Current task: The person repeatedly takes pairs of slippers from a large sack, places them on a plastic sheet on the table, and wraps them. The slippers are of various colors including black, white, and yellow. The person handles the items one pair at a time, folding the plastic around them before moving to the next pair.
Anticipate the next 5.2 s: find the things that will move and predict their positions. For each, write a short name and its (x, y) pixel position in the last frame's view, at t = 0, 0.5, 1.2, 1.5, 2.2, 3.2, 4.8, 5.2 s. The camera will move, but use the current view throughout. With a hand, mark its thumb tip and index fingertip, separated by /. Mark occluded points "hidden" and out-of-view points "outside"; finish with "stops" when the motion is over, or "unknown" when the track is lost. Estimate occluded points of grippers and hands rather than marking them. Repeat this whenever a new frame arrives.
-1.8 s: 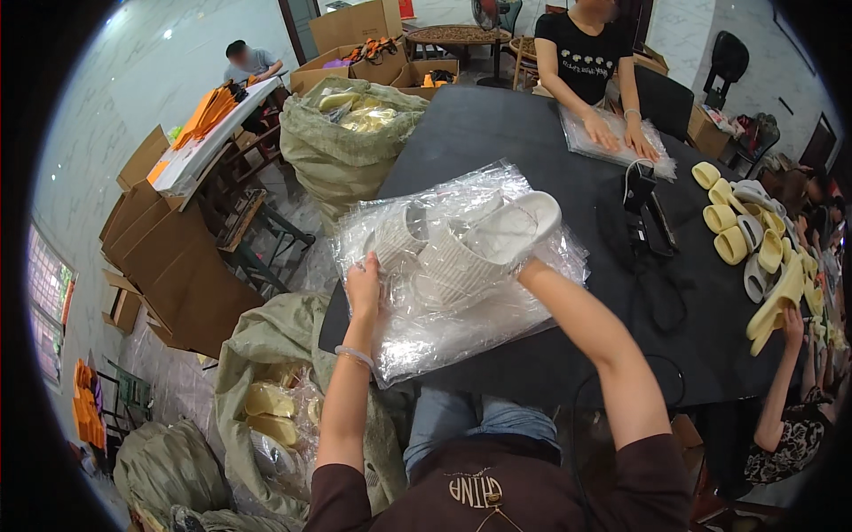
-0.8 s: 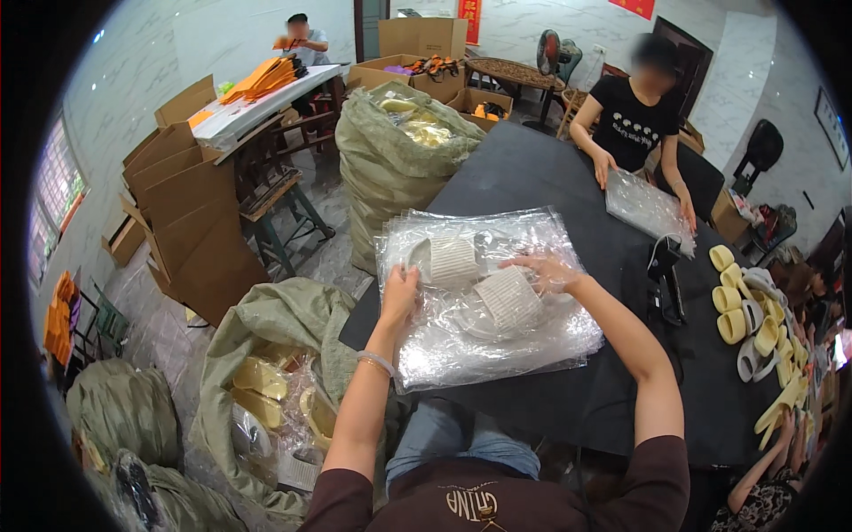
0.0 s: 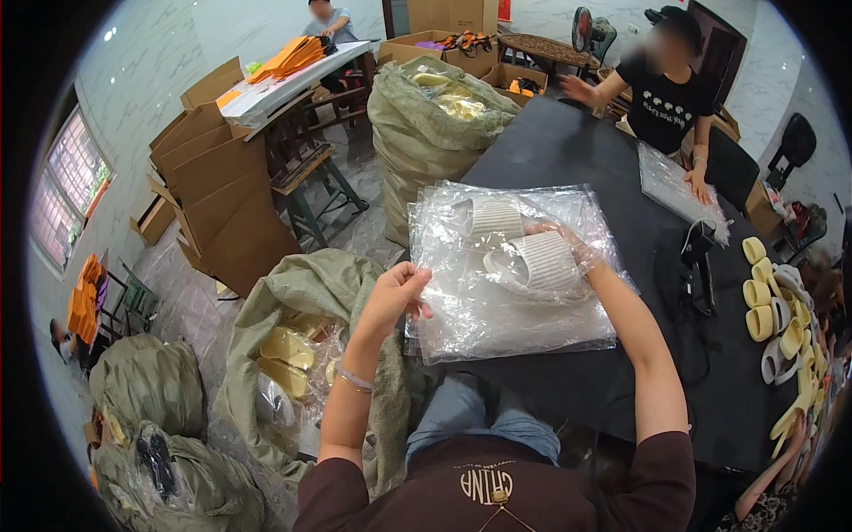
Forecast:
pair of white ribbed slippers: (519, 243) (507, 261) (691, 211) (507, 251) (539, 269) (587, 267) (761, 322) (747, 374)
clear plastic bag: (506, 266) (520, 263) (540, 265) (591, 247) (523, 273) (506, 268) (515, 270) (515, 270)
left hand: (432, 276)/(430, 283) (463, 264)/(446, 234) (485, 283)/(460, 245) (476, 285)/(457, 251) (457, 256)/(440, 230) (425, 191)/(419, 196) unknown
right hand: (534, 233)/(523, 235) (522, 263)/(511, 251) (694, 197)/(685, 191) (531, 216)/(526, 192) (546, 254)/(544, 245) (593, 257)/(594, 241) (766, 319)/(770, 302) (745, 305)/(750, 297)

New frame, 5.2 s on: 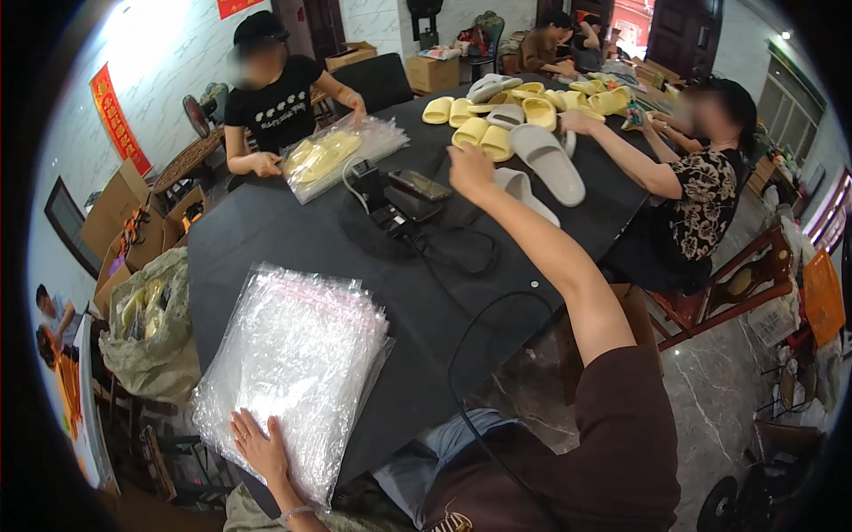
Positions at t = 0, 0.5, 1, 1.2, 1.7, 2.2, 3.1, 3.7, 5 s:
pair of white ribbed slippers: outside outside outside outside outside outside (275, 350) (283, 381) (274, 404)
clear plastic bag: hidden hidden outside outside outside outside (267, 397) (274, 408) (276, 429)
right hand: (455, 165)/(453, 155) (252, 391)/(245, 384) (265, 394)/(255, 387) (267, 392)/(256, 386) (266, 399)/(258, 390) (267, 402)/(258, 393) (284, 268)/(277, 281) (319, 335)/(295, 326) (277, 403)/(283, 381)

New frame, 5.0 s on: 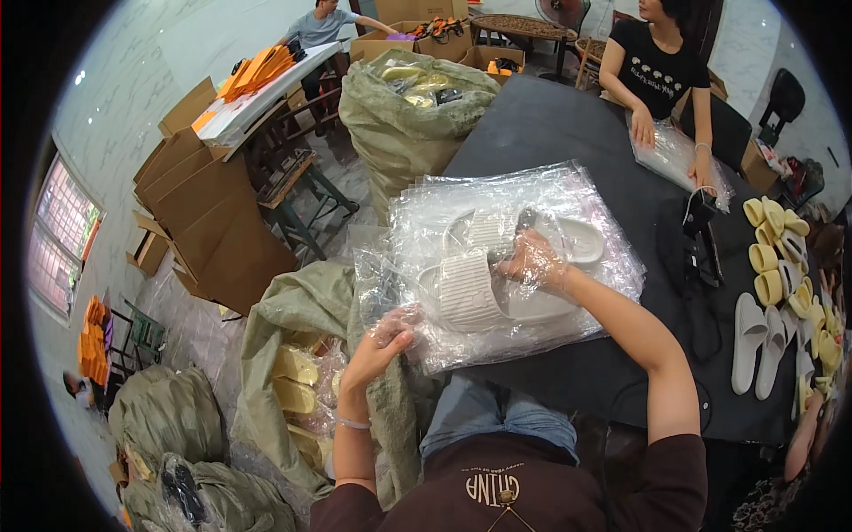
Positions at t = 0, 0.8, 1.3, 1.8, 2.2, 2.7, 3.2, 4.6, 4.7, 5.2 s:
pair of white ribbed slippers: (503, 266) (581, 153) (516, 245) (529, 239) (547, 236) (593, 228) (515, 284) (561, 254) (570, 249) (567, 250)
clear plastic bag: (466, 277) (493, 265) (504, 269) (504, 266) (496, 268) (484, 248) (496, 254) (508, 268) stops
left hand: (409, 334)/(410, 337) (427, 320)/(432, 329) (374, 293)/(374, 290) (401, 168)/(405, 178) (379, 203)/(386, 221) (365, 243)/(377, 246) (397, 285)/(392, 285) (429, 314)/(421, 287) (431, 311)/(423, 287) (431, 222)/(414, 206)
right hand: (499, 266)/(516, 257) (607, 131)/(607, 131) (515, 229)/(529, 250) (526, 222)/(538, 242) (529, 215)/(542, 237) (523, 177)/(531, 192) (456, 259)/(471, 258) (538, 240)/(553, 245) (550, 231)/(566, 238) (549, 230)/(564, 240)

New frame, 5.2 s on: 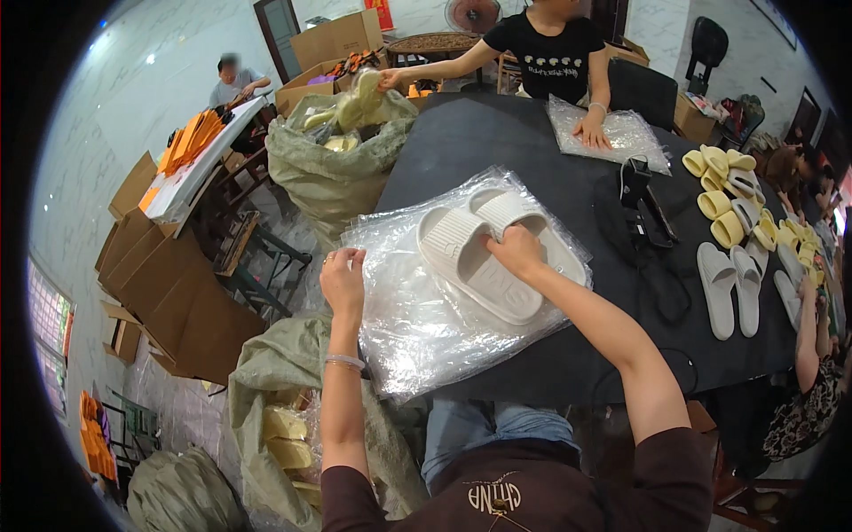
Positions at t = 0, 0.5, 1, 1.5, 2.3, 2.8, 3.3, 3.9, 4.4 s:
pair of white ribbed slippers: (499, 255) (530, 258) (516, 258) (409, 301) (559, 211) (737, 213) (746, 283) stops
clear plastic bag: (459, 286) (444, 276) (450, 281) (468, 264) (465, 284) (463, 279) (462, 274) (470, 274) (469, 274)
left hand: (372, 259)/(353, 248) (333, 232)/(337, 238) (383, 277)/(367, 254) (394, 306)/(383, 286) (411, 285)/(383, 262) unknown
right hand: (485, 239)/(503, 245) (482, 240)/(496, 238) (482, 244)/(495, 248) (380, 290)/(401, 287) (531, 200)/(546, 206) (730, 197)/(741, 213) (577, 303)/(532, 261) (572, 268)/(564, 248) (509, 207)/(514, 214)

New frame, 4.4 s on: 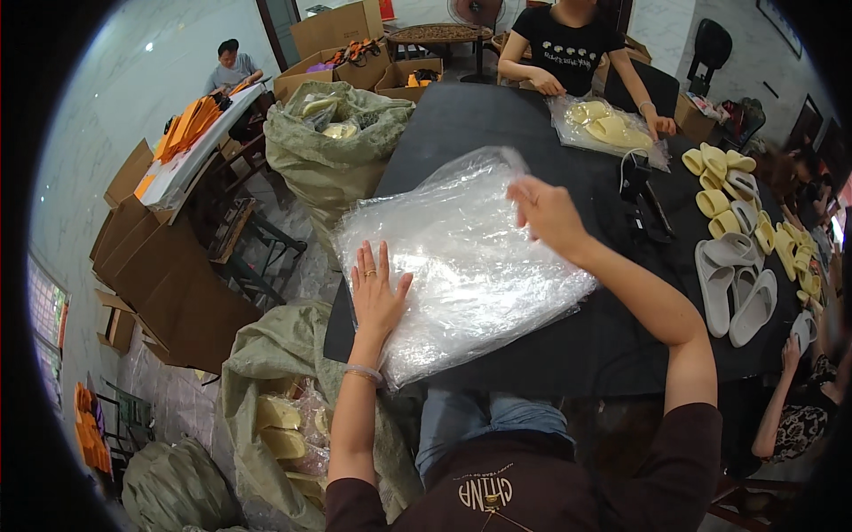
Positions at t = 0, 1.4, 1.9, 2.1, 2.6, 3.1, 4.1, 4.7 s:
pair of yellow ribbed slippers: (281, 428) (281, 428) (281, 428) (281, 428) (281, 428) (281, 428) (280, 425) (312, 423)
clear plastic bag: (466, 263) (454, 266) (447, 268) stops
clear plastic bag: hidden hidden hidden hidden hidden hidden (286, 425) (325, 416)
left hand: (411, 277)/(380, 243) (416, 277)/(387, 251) (410, 274)/(385, 250) (417, 279)/(391, 247) (453, 326)/(439, 291) (356, 413)/(334, 402) (299, 438)/(287, 426) (309, 449)/(304, 446)
right hand: (509, 196)/(514, 203) (484, 217)/(482, 199) unknown

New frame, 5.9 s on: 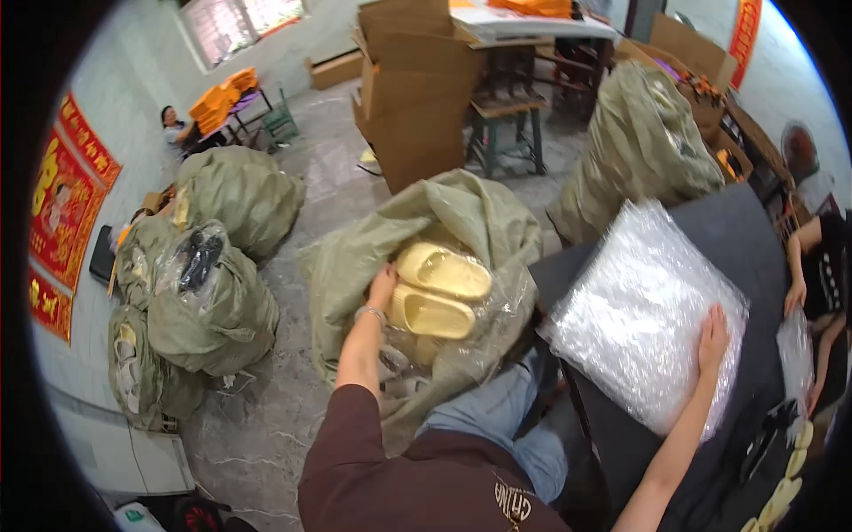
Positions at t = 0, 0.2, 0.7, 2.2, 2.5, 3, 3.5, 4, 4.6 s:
pair of yellow ribbed slippers: (437, 291) (434, 288) (333, 223) (671, 320) (665, 325) (682, 353) (673, 355) (722, 373) (741, 380)
clear plastic bag: (450, 298) (454, 301) (346, 248) (688, 338) (678, 338) (695, 358) (681, 352) (683, 342) (686, 342)
left hand: (395, 264)/(394, 268) (392, 241)/(392, 254) (328, 208)/(340, 209) (642, 263)/(637, 277) (642, 267)/(635, 280) (643, 268)/(639, 280) (637, 262)/(635, 263) (609, 237)/(610, 236) (624, 260)/(624, 230)
right hand: (710, 328)/(716, 314) (710, 325)/(717, 312) (702, 320)/(711, 307) (694, 367)/(708, 326) (669, 337)/(673, 313) (686, 361)/(686, 354) (667, 371)/(668, 363) (705, 381)/(712, 373) (741, 376)/(746, 370)

